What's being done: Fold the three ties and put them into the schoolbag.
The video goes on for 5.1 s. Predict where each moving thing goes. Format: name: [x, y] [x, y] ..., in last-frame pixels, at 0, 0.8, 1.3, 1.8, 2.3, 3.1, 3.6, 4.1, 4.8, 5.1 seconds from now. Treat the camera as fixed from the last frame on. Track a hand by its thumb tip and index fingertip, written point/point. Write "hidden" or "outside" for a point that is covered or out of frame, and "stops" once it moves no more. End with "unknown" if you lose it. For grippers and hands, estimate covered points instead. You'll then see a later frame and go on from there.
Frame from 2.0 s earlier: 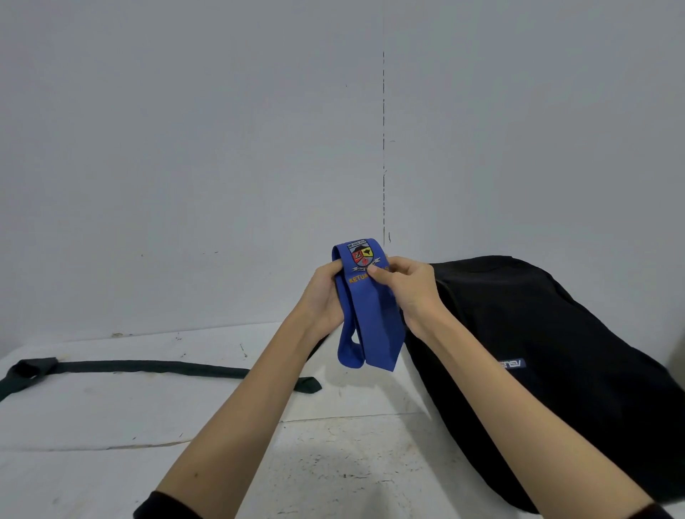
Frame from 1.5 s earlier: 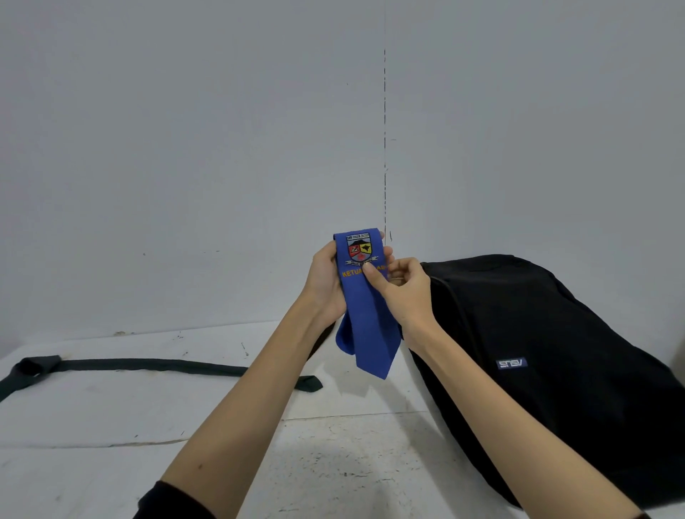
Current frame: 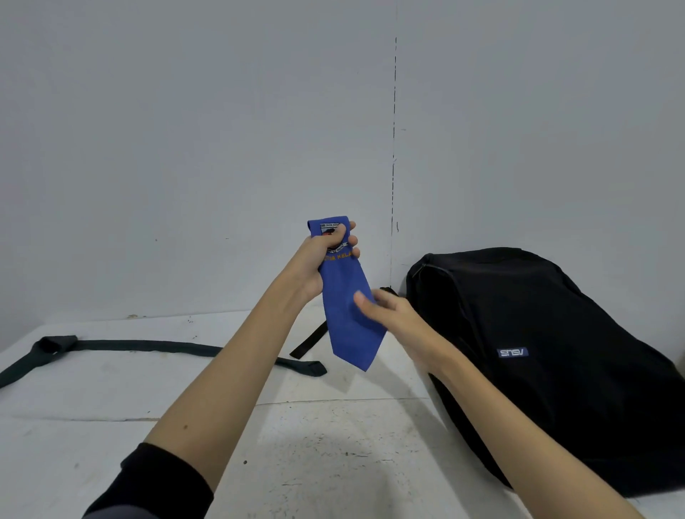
blue tie with crest: [344, 289] [357, 301] [321, 302] [316, 327] [329, 314] [401, 315] [447, 292] hidden hidden hidden
black ASUS backpack: [544, 362] [544, 362] [544, 362] [544, 362] [544, 362] [536, 375] [535, 362] [530, 359] [525, 371] [538, 366]
left hand: [346, 228]/[355, 230] [355, 266]/[371, 273] [323, 275]/[330, 279] [329, 305]/[337, 300] [336, 319]/[337, 317] [405, 304]/[414, 301] [457, 279]/[458, 284] [449, 268]/[462, 269] [440, 288]/[452, 288] [368, 305]/[373, 303]
right hand: [348, 295]/[344, 308] [361, 289]/[349, 286] [331, 316]/[328, 328] [324, 259]/[327, 277] [343, 246]/[350, 253] [461, 287]/[475, 276] [477, 277]/[486, 269] [475, 275]/[483, 259] [463, 271]/[461, 280] [437, 269]/[443, 277]

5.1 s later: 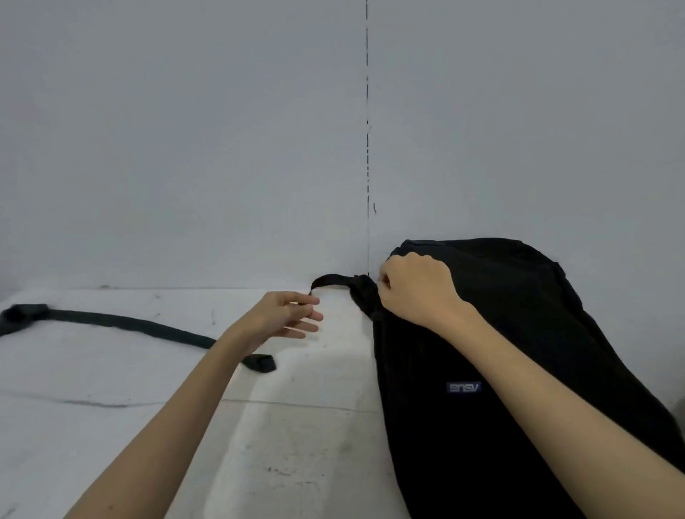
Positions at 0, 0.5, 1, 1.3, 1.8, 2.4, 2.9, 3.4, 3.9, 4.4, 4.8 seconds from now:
dark green tie with yellow stripes: [91, 318] [80, 324] [93, 343] [168, 339] [251, 278] [273, 261] [276, 251] [277, 158] [293, 184] [289, 215] [297, 218]
black ASUS backpack: [508, 383] [394, 415] stops
left hand: [310, 307]/[320, 303] [144, 343]/[160, 322] [136, 328]/[141, 337] [137, 279]/[135, 303] [164, 265]/[171, 282] [250, 183]/[248, 176] [220, 98]/[238, 88] outside outside/[230, 45] outside [200, 69]/[239, 80]
right hand: [386, 273]/[393, 282] [192, 346]/[201, 336] [219, 267]/[212, 268] [204, 279]/[206, 243] [325, 183]/[317, 172] [275, 170]/[279, 174] [286, 158]/[287, 155] outside outside [186, 109]/[193, 121] [194, 72]/[192, 83]

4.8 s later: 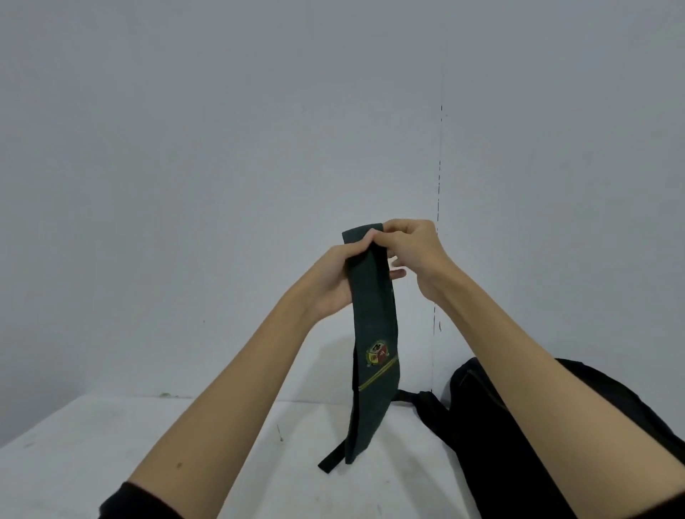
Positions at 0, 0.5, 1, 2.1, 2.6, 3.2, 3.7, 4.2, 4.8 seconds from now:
dark green tie with yellow stripes: [375, 332] [397, 357] [383, 356] [414, 372] [416, 377] [445, 350] [417, 358] [395, 372] [400, 381]
left hand: [379, 235]/[397, 240] [372, 252]/[397, 254] [379, 271]/[398, 261] [389, 316]/[371, 347] [389, 325]/[402, 319] [381, 404]/[383, 430] [387, 388]/[375, 364] [404, 328]/[408, 331] [356, 303]/[361, 309]
right hand: [371, 235]/[371, 242] [386, 254]/[376, 299] [383, 297]/[372, 315] [417, 288]/[416, 298] [405, 275]/[409, 287] [425, 232]/[430, 246] [408, 254]/[409, 269] [396, 271]/[402, 280] [389, 287]/[404, 289]

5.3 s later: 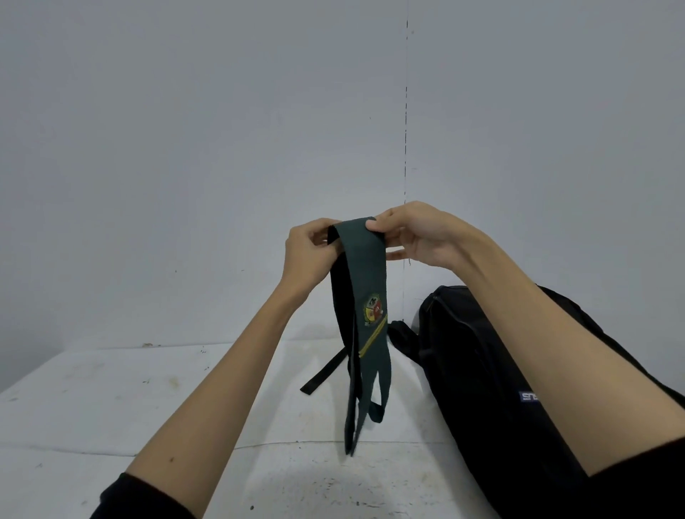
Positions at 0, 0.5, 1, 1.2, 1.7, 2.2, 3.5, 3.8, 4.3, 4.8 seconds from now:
dark green tie with yellow stripes: [367, 316] [369, 300] [368, 310] [363, 313] [362, 314] [380, 315] [372, 306] [369, 325] [362, 316] [372, 321]
left hand: [345, 239]/[352, 229] [338, 241]/[360, 229] [340, 232]/[358, 209] [337, 226]/[354, 215] [345, 227]/[362, 216] [355, 230]/[364, 226] [385, 266]/[393, 275] [391, 355]/[391, 347] [381, 388]/[392, 362] [390, 323]/[401, 322]
right hand: [364, 228]/[370, 231] [365, 223]/[365, 225] [361, 223]/[362, 231] [366, 230]/[365, 234] [363, 228]/[366, 230] [366, 225]/[374, 224] [367, 207]/[374, 210] [373, 217]/[380, 216] [367, 205]/[377, 205] [365, 201]/[377, 201]

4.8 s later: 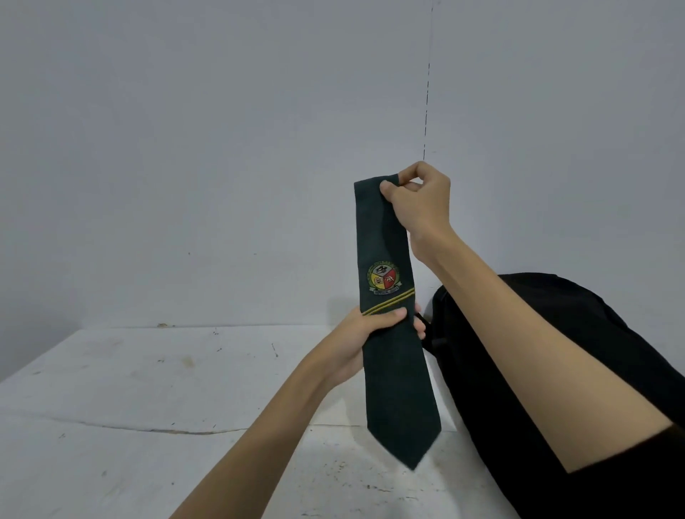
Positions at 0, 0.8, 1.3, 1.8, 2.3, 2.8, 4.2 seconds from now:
dark green tie with yellow stripes: [389, 308] [383, 386] [382, 365] [386, 363] [380, 352] [383, 368] [376, 367]
left hand: [408, 311]/[419, 310] [399, 316]/[412, 313] [397, 365]/[401, 353] [407, 368]/[409, 369] [397, 358]/[392, 352] [394, 337]/[398, 335] [383, 326]/[373, 313]
right hand: [384, 183]/[397, 184] [398, 317]/[365, 300] [402, 287]/[375, 275] [399, 282]/[376, 269] [407, 279]/[379, 262] [399, 283]/[378, 269] [392, 310]/[370, 321]

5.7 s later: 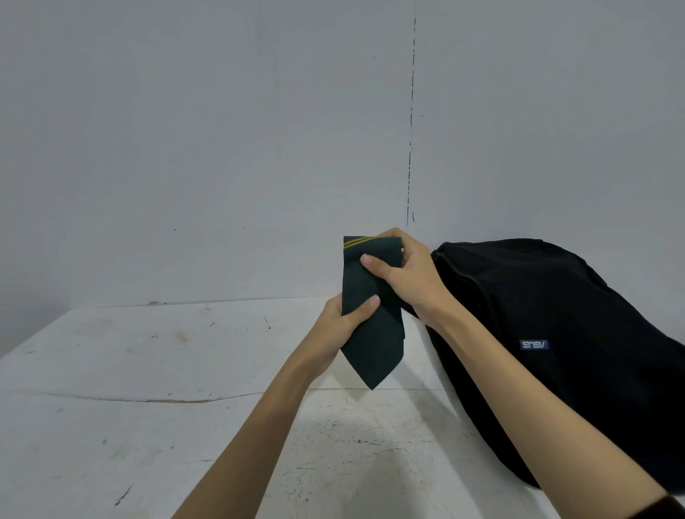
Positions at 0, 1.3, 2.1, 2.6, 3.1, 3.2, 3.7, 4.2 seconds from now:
dark green tie with yellow stripes: [372, 308] [368, 299] [366, 296] [375, 298] [371, 302] [370, 302] [395, 293] [397, 290]
left hand: [381, 294]/[383, 289] [389, 315]/[389, 297] [389, 321]/[385, 303] [381, 294]/[384, 289] [385, 315]/[384, 304] [384, 315]/[381, 305] [366, 312]/[383, 292] [397, 295]/[405, 297]
right hand: [361, 256]/[370, 251] [358, 245]/[369, 241] [358, 245]/[368, 240] [368, 249]/[376, 244] [362, 256]/[365, 244] [361, 256]/[365, 244] [400, 239]/[389, 230] [392, 235]/[387, 222]

